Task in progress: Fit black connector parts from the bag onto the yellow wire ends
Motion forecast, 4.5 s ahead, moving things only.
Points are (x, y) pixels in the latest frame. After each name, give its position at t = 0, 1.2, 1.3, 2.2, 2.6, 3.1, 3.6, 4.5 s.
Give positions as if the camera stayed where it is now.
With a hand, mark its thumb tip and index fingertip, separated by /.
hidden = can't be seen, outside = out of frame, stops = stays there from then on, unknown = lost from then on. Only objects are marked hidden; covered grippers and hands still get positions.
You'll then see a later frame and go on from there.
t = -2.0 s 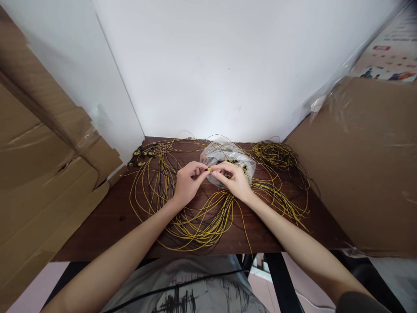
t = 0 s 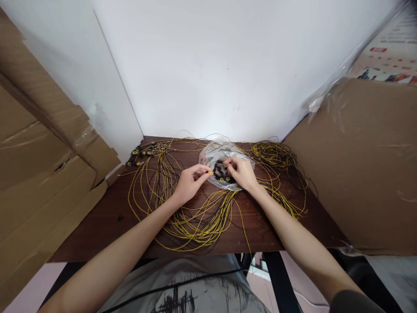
right hand: (228, 165)/(224, 165) (223, 170)/(214, 167) (223, 170)/(214, 166) (221, 171)/(218, 160) (221, 171)/(219, 160) (227, 168)/(223, 166) (224, 169)/(222, 166) (226, 164)/(225, 162)

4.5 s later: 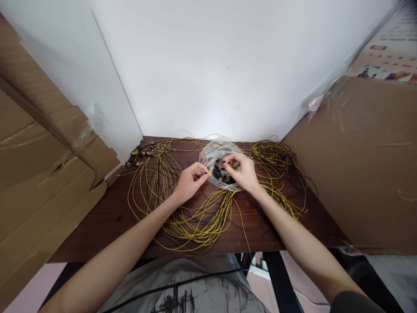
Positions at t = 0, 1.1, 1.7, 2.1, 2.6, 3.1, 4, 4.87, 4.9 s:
small black connector cap: (224, 163) (213, 171) stops
right hand: (226, 164)/(224, 162) (216, 173)/(213, 172) (214, 174)/(210, 173) (213, 174)/(210, 173) (214, 175)/(212, 175) stops

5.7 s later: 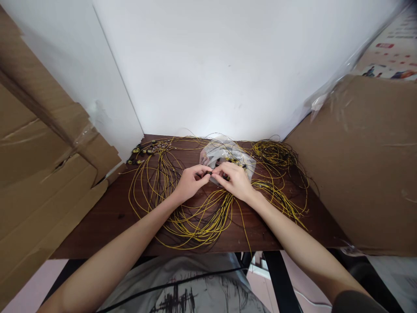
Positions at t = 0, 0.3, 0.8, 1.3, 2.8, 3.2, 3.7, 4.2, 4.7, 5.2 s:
dark wire with yellow connector end: (210, 173) (210, 173) (210, 172) (213, 174) (213, 174) (216, 170) (215, 171) (213, 173) (217, 166) (222, 162)
left hand: (211, 176)/(214, 173) (210, 176)/(214, 174) (211, 176)/(214, 171) (213, 176)/(217, 172) (209, 173)/(216, 164) (134, 181)/(159, 168) (148, 177)/(166, 163) (166, 170)/(182, 165) (167, 172)/(171, 175) (162, 171)/(167, 176)
right hand: (214, 175)/(214, 175) (213, 176)/(216, 177) (214, 174)/(216, 175) (214, 174)/(208, 178) (214, 172)/(212, 179) (216, 168)/(212, 175) (214, 170)/(212, 177) (210, 176)/(211, 181) (216, 166)/(215, 173) (223, 159)/(218, 166)

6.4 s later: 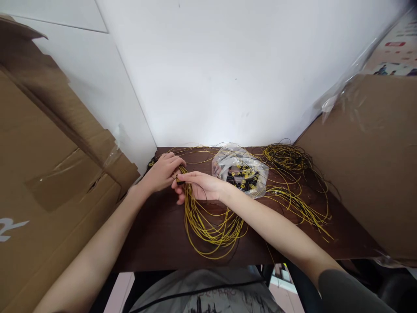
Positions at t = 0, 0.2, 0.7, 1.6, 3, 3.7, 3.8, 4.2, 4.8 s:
dark wire with yellow connector end: (180, 183) (191, 172) (207, 159) (228, 158) (233, 161) (236, 154) (240, 152) (248, 147) (235, 143)
small black connector cap: (179, 183) (189, 172) (205, 158) (226, 158) (231, 161) (235, 154) (238, 151) (247, 146) (233, 143)
long bundle of yellow and black wires: (212, 228) (222, 219) (230, 210) (228, 199) (229, 197) (230, 194) (229, 192) (231, 188) (230, 187)
left hand: (182, 173)/(184, 171) (183, 175)/(183, 167) (179, 167)/(177, 153) (172, 165)/(173, 168) (197, 161)/(195, 161) (195, 158)/(192, 150) (197, 158)/(194, 150) (192, 158)/(193, 165) (195, 165)/(195, 158)
right hand: (176, 176)/(175, 186) (186, 165)/(185, 176) (202, 151)/(203, 164) (221, 151)/(222, 162) (226, 154)/(227, 166) (231, 145)/(231, 158) (234, 143)/(233, 156) (244, 138)/(242, 151) (228, 135)/(231, 148)

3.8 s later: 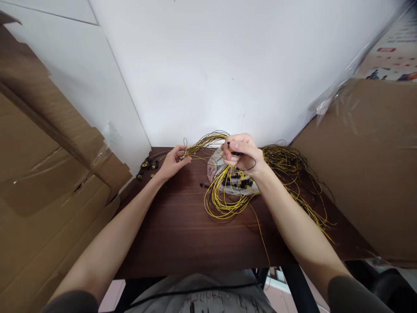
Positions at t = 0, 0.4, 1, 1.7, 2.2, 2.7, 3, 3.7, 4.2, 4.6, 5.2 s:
dark wire with yellow connector end: (236, 154) (244, 149) (231, 145) (235, 141) (235, 146) (233, 147) (234, 147) (234, 146) stops
small black connector cap: (233, 153) (242, 148) (229, 144) (233, 141) (234, 145) (231, 147) (232, 147) (233, 146) stops
left hand: (192, 160)/(189, 151) (188, 159)/(189, 166) (191, 166)/(190, 159) (186, 160)/(186, 161) (184, 159)/(188, 157) (197, 163)/(196, 156) (199, 162)/(197, 161) (200, 165)/(197, 162) (195, 163)/(195, 160) (196, 163)/(193, 161) (191, 163)/(197, 163)
right hand: (229, 145)/(229, 158) (240, 140)/(238, 153) (223, 136)/(226, 149) (228, 132)/(230, 146) (229, 136)/(230, 150) (225, 137)/(227, 152) (226, 137)/(228, 151) (227, 135)/(228, 150) stops

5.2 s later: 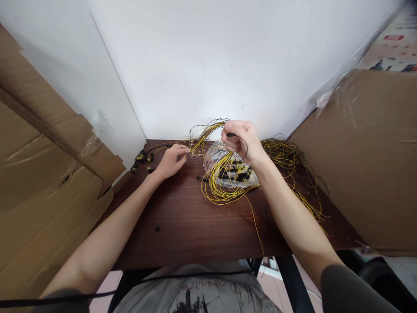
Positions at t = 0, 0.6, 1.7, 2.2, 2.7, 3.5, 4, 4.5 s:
left hand: (187, 156)/(193, 156) (190, 154)/(189, 153) (188, 160)/(189, 160) (189, 164)/(189, 161) (189, 164)/(186, 164) (185, 157)/(189, 156) (185, 158)/(185, 157) (186, 159)/(185, 158)

